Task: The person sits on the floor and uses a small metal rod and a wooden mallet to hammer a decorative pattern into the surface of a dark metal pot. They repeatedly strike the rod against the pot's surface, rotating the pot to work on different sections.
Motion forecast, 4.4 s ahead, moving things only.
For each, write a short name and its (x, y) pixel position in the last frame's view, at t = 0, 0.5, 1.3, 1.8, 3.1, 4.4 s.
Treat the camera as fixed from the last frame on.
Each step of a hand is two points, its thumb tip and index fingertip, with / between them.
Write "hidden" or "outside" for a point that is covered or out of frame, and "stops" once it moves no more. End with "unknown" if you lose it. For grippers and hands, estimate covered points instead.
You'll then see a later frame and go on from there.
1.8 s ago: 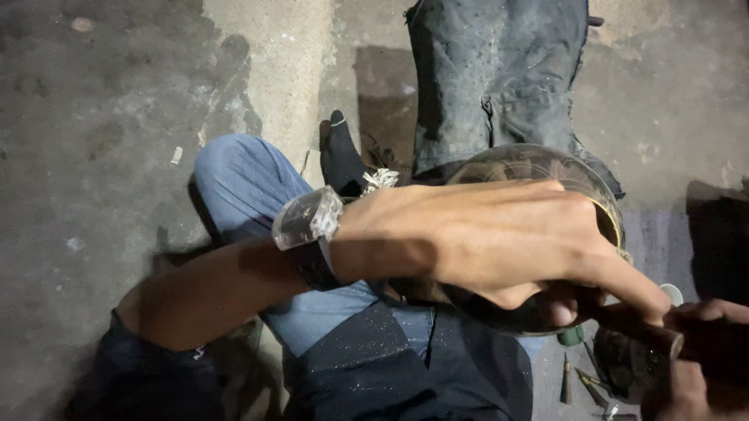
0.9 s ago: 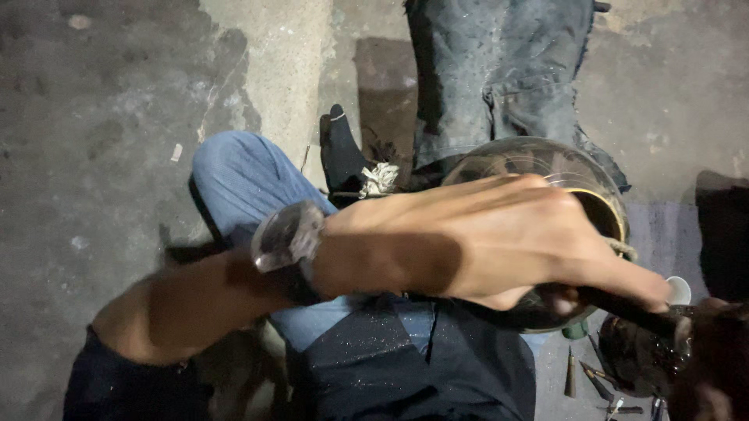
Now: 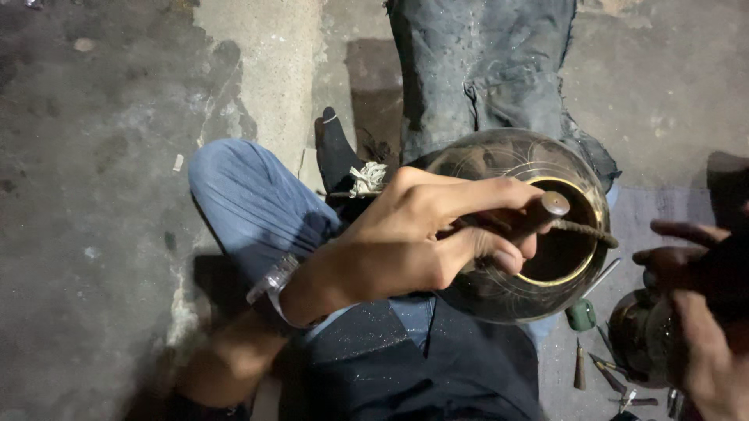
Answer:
small metal chisel rod: (529, 219) (545, 225) (497, 225) (477, 212) (492, 227) (479, 232)
wooden mallet stick: (720, 269) (671, 190) (608, 87) (618, 66) (664, 70) (567, 172)
left hand: (512, 238)/(550, 211) (511, 231)/(552, 216) (476, 228)/(499, 216) (475, 222)/(488, 193) (489, 228)/(507, 218) (475, 234)/(493, 232)
right hand: (672, 269)/(667, 237) (662, 215)/(657, 186) (635, 154)/(630, 128) (630, 178)/(625, 151) (636, 203)/(630, 175) (600, 353)/(604, 331)

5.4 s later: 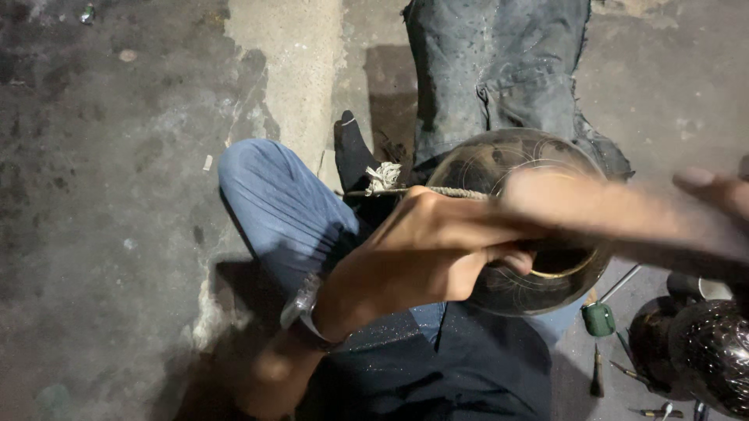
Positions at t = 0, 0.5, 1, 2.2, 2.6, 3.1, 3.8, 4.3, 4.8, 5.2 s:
small metal chisel rod: hidden hidden hidden (496, 224) (423, 197) (347, 167) (364, 132) (496, 263) (573, 282) (578, 278)
wooden mallet stick: (644, 225) (659, 296) (659, 286) (662, 153) (552, 189) (663, 218) (604, 236) (715, 250) (733, 282) outside
dark engraved metal pot with brass rim: (518, 222) (518, 222) (518, 222) (518, 222) (518, 222) (518, 222) (502, 225) (525, 238) stops
left hand: (517, 249)/(547, 231) (520, 257)/(566, 264) (523, 263)/(560, 252) (484, 229)/(500, 210) (459, 231)/(478, 225) (370, 165)/(339, 158) (382, 130)/(353, 119) (506, 262)/(528, 226) (540, 279)/(587, 259) (546, 276)/(589, 259)
right hand: (664, 268)/(686, 229) (664, 280)/(697, 234) (656, 279)/(697, 226) (653, 212)/(648, 113) (674, 202)/(617, 112) (600, 291)/(633, 242) (542, 289)/(572, 253) (644, 285)/(635, 263) (639, 292)/(667, 277) (706, 287)/(740, 220)

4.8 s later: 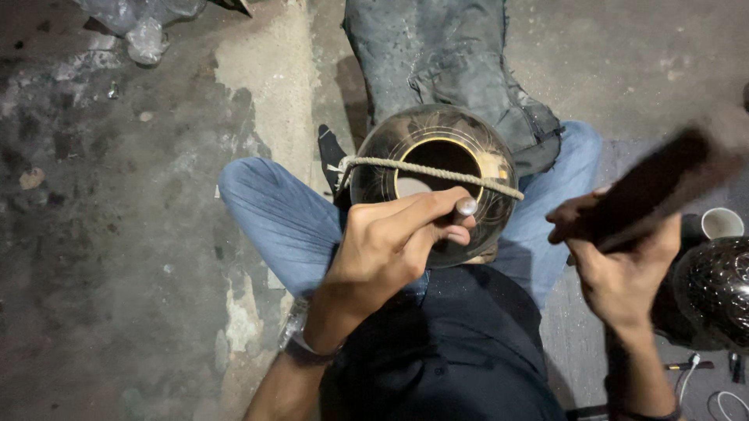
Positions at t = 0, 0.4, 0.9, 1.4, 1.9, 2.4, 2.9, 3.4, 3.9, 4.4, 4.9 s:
small metal chisel rod: (461, 213) (463, 209) (478, 221) (495, 234) (522, 247) (530, 243) (513, 242) (515, 246) (433, 239) hidden hidden
wooden mallet stick: (644, 193) (641, 146) (552, 192) (592, 226) (587, 250) (714, 254) (696, 246) (679, 238) (611, 202) (522, 202) (420, 227)
left hand: (440, 216)/(465, 192) (441, 212)/(465, 192) (454, 226)/(458, 204) (458, 233)/(502, 212) (491, 255)/(536, 240) (467, 238)/(544, 229) (459, 237)/(518, 218) (467, 253)/(519, 223) (443, 235)/(443, 221) (424, 232)/(440, 229) (423, 237)/(429, 230)
right hand: (566, 218)/(594, 201) (617, 202)/(621, 137) (618, 212)/(566, 139) (611, 229)/(619, 202) (582, 255)/(601, 225) (641, 228)/(686, 198) (630, 241)/(647, 194) (624, 258)/(631, 192) (590, 232)/(606, 198) (605, 191)/(566, 145) (524, 191)/(462, 142)

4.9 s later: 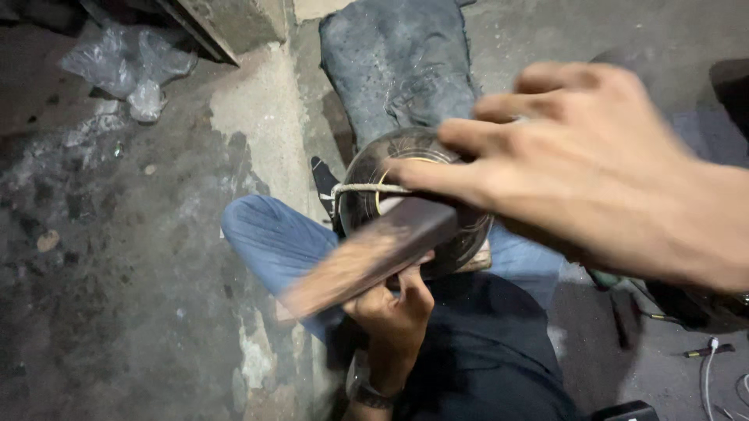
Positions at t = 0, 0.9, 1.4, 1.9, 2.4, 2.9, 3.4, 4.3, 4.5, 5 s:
small metal chisel rod: hidden (391, 271) hidden hidden hidden (427, 243) (427, 241) (428, 237) (430, 232) (408, 256)
wooden mallet stick: (398, 240) (413, 224) (398, 255) (410, 236) (455, 233) (532, 148) (487, 210) (523, 184) (532, 180) (434, 207)
left hand: (407, 249)/(411, 242) (410, 261)/(388, 263) (405, 262)/(401, 250) (410, 255)/(417, 244) (420, 260)/(412, 242) (430, 240)/(432, 236) (429, 262)/(443, 254) (417, 246)/(427, 235) (412, 237)/(431, 223) (417, 250)/(430, 233)
right hand: (484, 196)/(423, 161) (499, 182)/(435, 158) (474, 198)/(400, 181) (472, 191)/(406, 183) (521, 194)/(468, 157) (584, 162)/(541, 97) (546, 202)/(502, 151) (548, 199)/(529, 164) (558, 192)/(537, 142) (499, 182)/(447, 148)

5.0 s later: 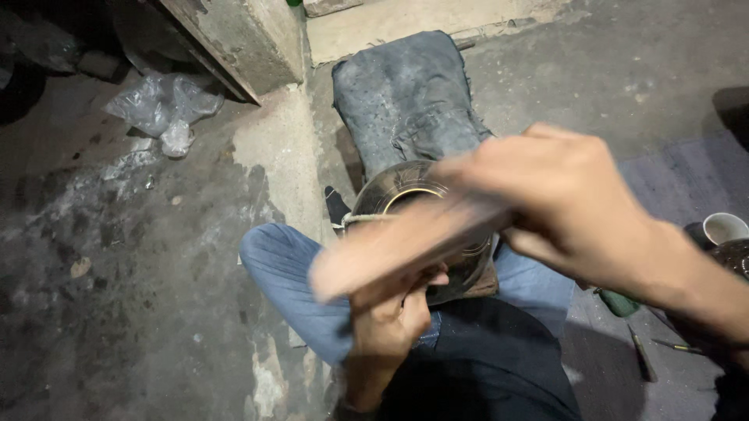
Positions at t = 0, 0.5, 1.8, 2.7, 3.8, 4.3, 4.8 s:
small metal chisel rod: (411, 282) (394, 302) (300, 225) (317, 196) (312, 172) (345, 176) (333, 227)
wooden mallet stick: (433, 234) (413, 263) (524, 148) (485, 253) (548, 180) (527, 223) (503, 196)
knotted rope: (377, 218) (377, 218) (377, 218) (377, 218) (377, 218) (413, 206) (409, 225)
left hand: (420, 275)/(431, 259) (418, 281)/(418, 272) (311, 219)/(296, 218) (333, 193)/(330, 178) (330, 168)/(318, 164) (348, 182)/(358, 160) (332, 231)/(339, 212)
right hand: (494, 210)/(442, 180) (433, 246)/(379, 218) (484, 180)/(490, 170) (493, 260)/(483, 228) (496, 203)/(502, 196) (494, 253)/(492, 224) (487, 226)/(481, 190)

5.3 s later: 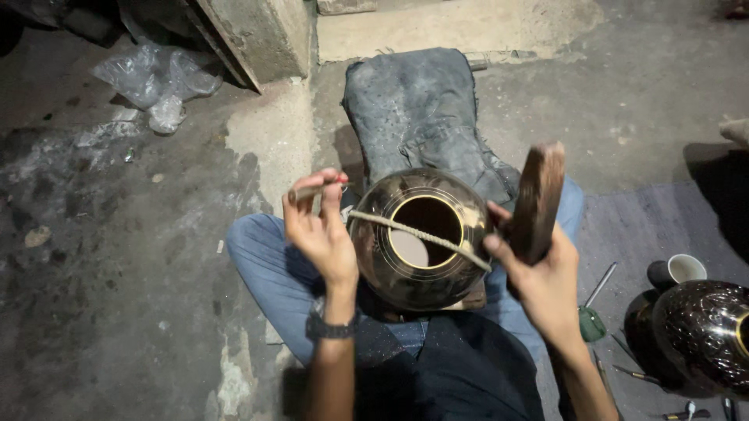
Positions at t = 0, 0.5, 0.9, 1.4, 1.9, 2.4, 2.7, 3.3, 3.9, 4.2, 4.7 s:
small metal chisel rod: (316, 188) (314, 189) (377, 259) (437, 261) (422, 262) (457, 285) (466, 298) (464, 278) (443, 271) (458, 282) (436, 271)
wooden mallet stick: (535, 210) (512, 246) (603, 237) (585, 233) (516, 243) (559, 277) (550, 300) (608, 277) (515, 258) (606, 259) (631, 255)
left hand: (333, 186)/(322, 180) (336, 185)/(326, 179) (391, 263)/(394, 241) (417, 265)/(440, 242) (409, 265)/(438, 246) (426, 280)/(460, 270) (415, 290)/(475, 288) (438, 284)/(474, 271) (424, 274)/(459, 265) (413, 277)/(462, 268) (409, 269)/(441, 260)
right hand: (486, 242)/(500, 209) (499, 272)/(514, 248) (550, 243)/(549, 247) (571, 254)/(585, 224) (560, 258)/(538, 210) (527, 260)/(539, 230) (539, 267)/(557, 261) (555, 264)/(594, 239) (517, 255)/(539, 218) (527, 264)/(541, 215) (583, 260)/(613, 224)

